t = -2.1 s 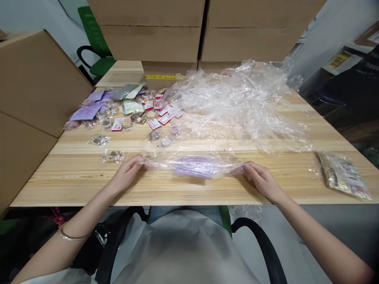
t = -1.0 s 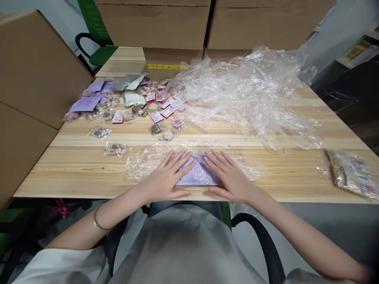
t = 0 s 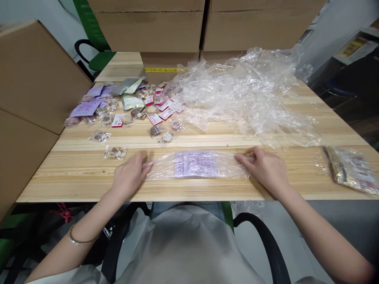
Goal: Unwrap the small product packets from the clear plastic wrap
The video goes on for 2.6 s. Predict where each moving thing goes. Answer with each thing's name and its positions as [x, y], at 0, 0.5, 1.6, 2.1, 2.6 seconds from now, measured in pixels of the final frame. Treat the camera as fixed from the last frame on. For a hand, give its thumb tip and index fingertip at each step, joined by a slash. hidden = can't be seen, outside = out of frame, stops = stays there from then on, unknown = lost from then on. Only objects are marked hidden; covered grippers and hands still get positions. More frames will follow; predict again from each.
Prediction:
purple packets: [196, 164] [197, 163] [196, 167] [196, 166] [187, 161]
clear plastic wrap sheet: [195, 165] [195, 164] [218, 167] [216, 165] [187, 160]
left hand: [150, 163]/[146, 155] [179, 180]/[178, 156] [204, 166]/[207, 148] [211, 176]/[206, 149] [216, 185]/[219, 159]
right hand: [238, 155]/[247, 153] [227, 173]/[226, 152] [212, 194]/[206, 184] [213, 176]/[208, 165] [189, 185]/[188, 162]

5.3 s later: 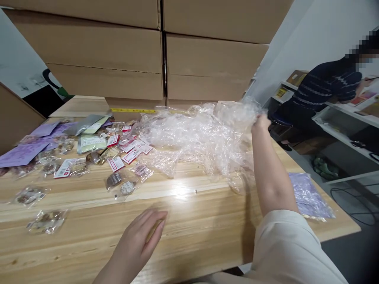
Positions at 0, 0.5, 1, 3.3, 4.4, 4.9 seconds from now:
purple packets: [308, 196] [308, 196] [308, 196] hidden [222, 120] [228, 115]
clear plastic wrap sheet: [244, 117] [138, 168] [152, 199] [178, 219] [181, 214] [181, 210]
left hand: [162, 225]/[168, 217] [143, 206]/[126, 185] [131, 200]/[125, 200] [134, 193]/[142, 186] [158, 189]/[155, 190] [157, 188]/[155, 191]
right hand: [257, 97]/[255, 100] [167, 227]/[149, 224] [164, 231]/[168, 222] unknown

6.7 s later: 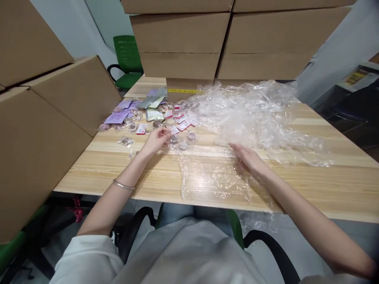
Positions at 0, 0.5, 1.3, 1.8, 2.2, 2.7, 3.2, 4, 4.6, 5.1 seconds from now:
red and white packets: [174, 130] [174, 130] [174, 129] [176, 126] [185, 121] [184, 121] [215, 168] [212, 170] [212, 182] [213, 180]
left hand: [172, 134]/[171, 132] [169, 126]/[173, 121] [170, 130]/[179, 127] [172, 129]/[173, 123] [188, 127]/[181, 123] [185, 126]/[179, 125] [214, 172]/[219, 162] [180, 176]/[187, 178] [180, 172]/[177, 184] [190, 186]/[197, 169]
right hand: [235, 144]/[229, 147] [247, 142]/[253, 132] [215, 148]/[211, 136] [213, 149]/[210, 137] [212, 152]/[210, 137] [216, 158]/[207, 138] [228, 136]/[218, 133] [243, 192]/[233, 189] [239, 174]/[241, 182] [239, 188]/[233, 171]

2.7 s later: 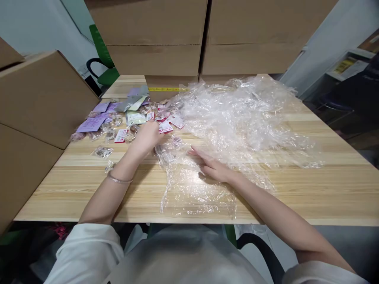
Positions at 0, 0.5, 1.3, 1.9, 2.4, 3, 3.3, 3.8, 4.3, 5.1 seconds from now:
clear plastic wrap sheet: [198, 185] [195, 181] [195, 184] [191, 184] [191, 184] [193, 183] [190, 188] [190, 192] [190, 184] [181, 182]
red and white packets: [165, 127] [200, 179] [197, 183] [197, 197] [197, 196] [196, 192] [195, 190] [196, 195] [194, 183] [193, 181]
left hand: [166, 133]/[160, 132] [199, 185]/[205, 173] [162, 193]/[170, 193] [160, 189]/[159, 201] [173, 203]/[179, 186] [158, 188]/[164, 188] [159, 185]/[158, 195] [165, 207]/[177, 195] [163, 181]/[164, 181] [205, 202]/[206, 181]
right hand: [201, 168]/[191, 147] [213, 144]/[203, 140] [230, 208]/[219, 204] [226, 186]/[229, 194] [226, 203]/[219, 186] [227, 192]/[219, 193] [221, 182]/[223, 187] [223, 209]/[215, 195] [217, 180]/[222, 183] [205, 196]/[211, 181]

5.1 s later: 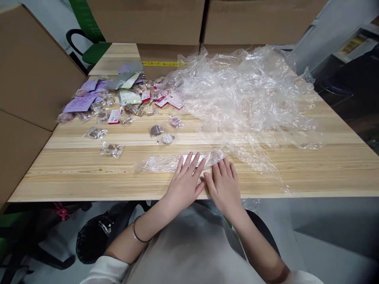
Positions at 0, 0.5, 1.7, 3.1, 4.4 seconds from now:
clear plastic wrap sheet: [181, 163] [172, 161] [194, 162] [311, 172] [311, 172]
red and white packets: [193, 161] [188, 163] [193, 162] [313, 169] [313, 169]
large clear plastic wrap sheet: [255, 158] [255, 158] [255, 158] [255, 158] [189, 179]
left hand: [205, 180]/[206, 160] [189, 174]/[193, 164] [210, 185]/[209, 166] [187, 175]/[190, 174] [164, 158]/[174, 159]
right hand: [205, 174]/[210, 161] [196, 172]/[186, 157] [217, 171]/[214, 156] [263, 155]/[273, 142] [190, 155]/[193, 163]

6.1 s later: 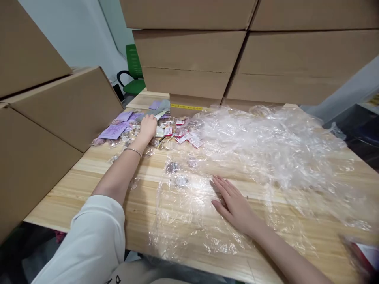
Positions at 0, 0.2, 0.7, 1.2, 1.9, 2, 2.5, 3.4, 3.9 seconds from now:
green and silver foil pouches: [155, 126] [161, 122] [160, 125] [153, 123] [231, 222] [228, 230] [224, 197] [222, 210] [217, 205]
left hand: [156, 124]/[159, 120] [159, 129]/[163, 124] [157, 141]/[159, 124] [139, 135]/[142, 131] [207, 192]/[208, 203] [213, 201]/[213, 208] [204, 178]/[199, 186] [205, 210]/[208, 186] [203, 217]/[205, 185]
right hand: [214, 201]/[212, 180] [214, 201]/[211, 179] [215, 201]/[210, 180] [215, 200]/[210, 181] [258, 218]/[262, 225] [257, 219]/[260, 225] [240, 194]/[242, 198] [246, 229]/[229, 205] [234, 210]/[229, 196]

